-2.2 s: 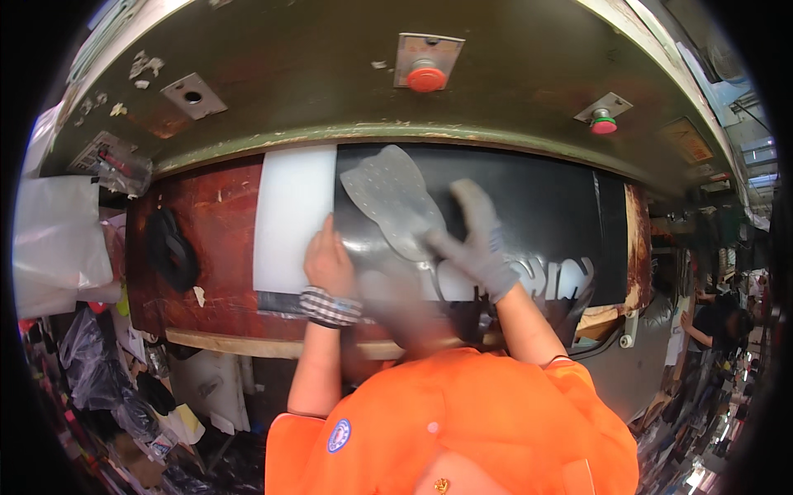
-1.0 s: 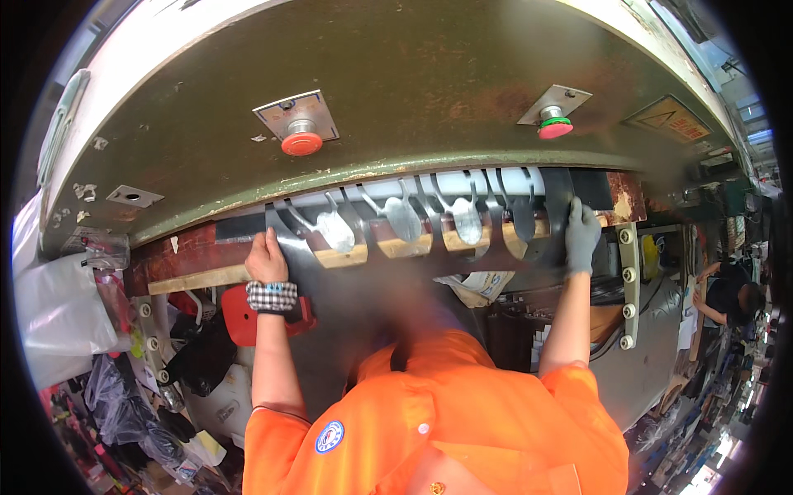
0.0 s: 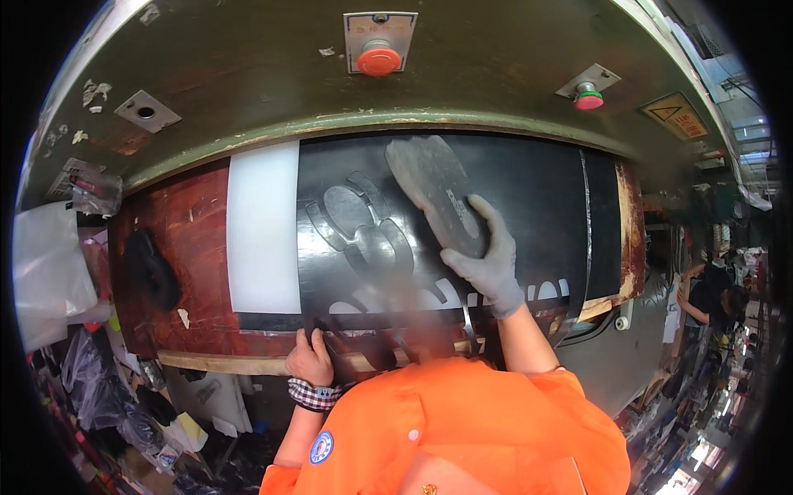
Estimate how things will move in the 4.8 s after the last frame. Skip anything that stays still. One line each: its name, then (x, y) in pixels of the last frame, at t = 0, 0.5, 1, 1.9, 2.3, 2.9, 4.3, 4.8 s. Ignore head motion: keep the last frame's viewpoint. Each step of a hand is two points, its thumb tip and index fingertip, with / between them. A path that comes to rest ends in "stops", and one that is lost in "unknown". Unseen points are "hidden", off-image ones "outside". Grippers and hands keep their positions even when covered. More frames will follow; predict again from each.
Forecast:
grey sole-shaped cutting die: (436, 194) (436, 164) (434, 170) (430, 181) (511, 202) (510, 145) (494, 192) (542, 205)
large black rubber sheet: (440, 235) (439, 216) (431, 190) (446, 220) (443, 227) (426, 206) (439, 221) (443, 222)
red wooden sliding press table: (378, 254) (395, 224) (416, 187) (407, 237) (414, 242) (421, 205) (424, 235) (432, 232)
left hand: (316, 330)/(307, 327) (296, 273)/(295, 279) (279, 199)/(276, 211) (304, 297)/(293, 300) (309, 328)/(306, 329) (285, 240)/(280, 250) (286, 304)/(294, 316) (290, 318)/(296, 324)
right hand: (442, 254)/(467, 199) (515, 156)/(536, 132) (558, 139)/(555, 139) (424, 233)/(457, 179) (498, 251)/(532, 212) (581, 120)/(577, 125) (480, 240)/(521, 196) (525, 247)/(561, 216)

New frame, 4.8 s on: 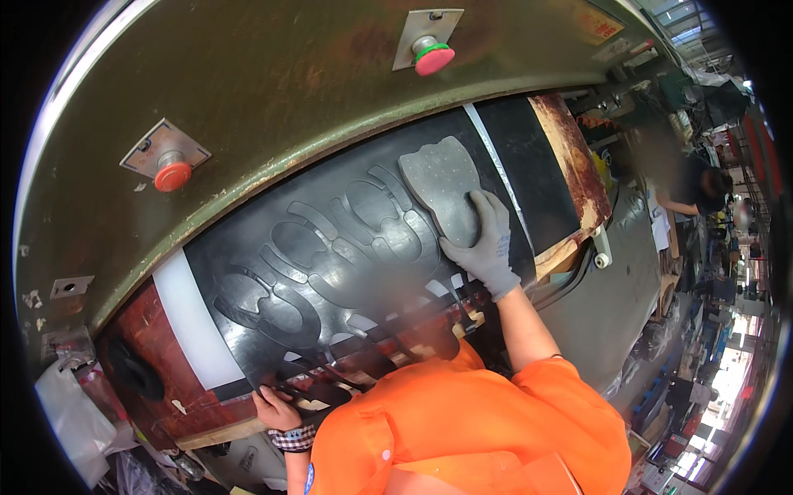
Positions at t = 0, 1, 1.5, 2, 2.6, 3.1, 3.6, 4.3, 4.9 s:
grey sole-shaped cutting die: (445, 189) (433, 172) (427, 164) (452, 228) (554, 232) stops
large black rubber sheet: (362, 241) (327, 218) (317, 203) (321, 239) (358, 251) stops
red wooden sliding press table: (341, 266) (318, 229) (339, 206) (313, 243) (320, 259) stops
bunch of black cut rubber pieces: hidden hidden hidden hidden (462, 290) (472, 286) (456, 281) (441, 324) (380, 296)
left hand: (261, 385)/(271, 386) (189, 287)/(193, 291) (206, 331)/(204, 327) (234, 387)/(217, 379) (484, 316)/(492, 288) (486, 293)/(483, 272) (467, 290)/(468, 278) (464, 344)/(453, 314) (363, 295)/(360, 308)
right hand: (446, 238)/(472, 192) (474, 140)/(478, 137) (494, 216)/(499, 209) (438, 267)/(462, 222) (540, 264)/(558, 241) (526, 293)/(534, 280) (475, 286)/(456, 298) (475, 304)/(460, 335) (428, 352)/(434, 346)

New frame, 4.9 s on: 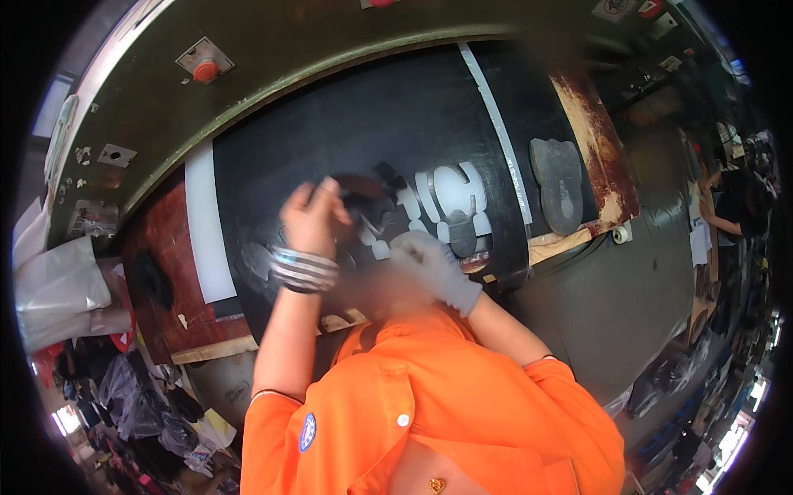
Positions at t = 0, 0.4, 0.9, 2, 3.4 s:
bunch of black cut rubber pieces: (357, 198) (262, 181) (329, 232) (270, 252) (186, 305)
left hand: (333, 182)/(330, 196) (288, 216)/(285, 205) (316, 225)/(319, 223) (246, 249)/(261, 249) (234, 259)/(219, 244)
right hand: (390, 259)/(401, 258) (385, 258)/(398, 282) (349, 302)/(364, 284) (322, 314)/(322, 300) (545, 220)/(568, 198)

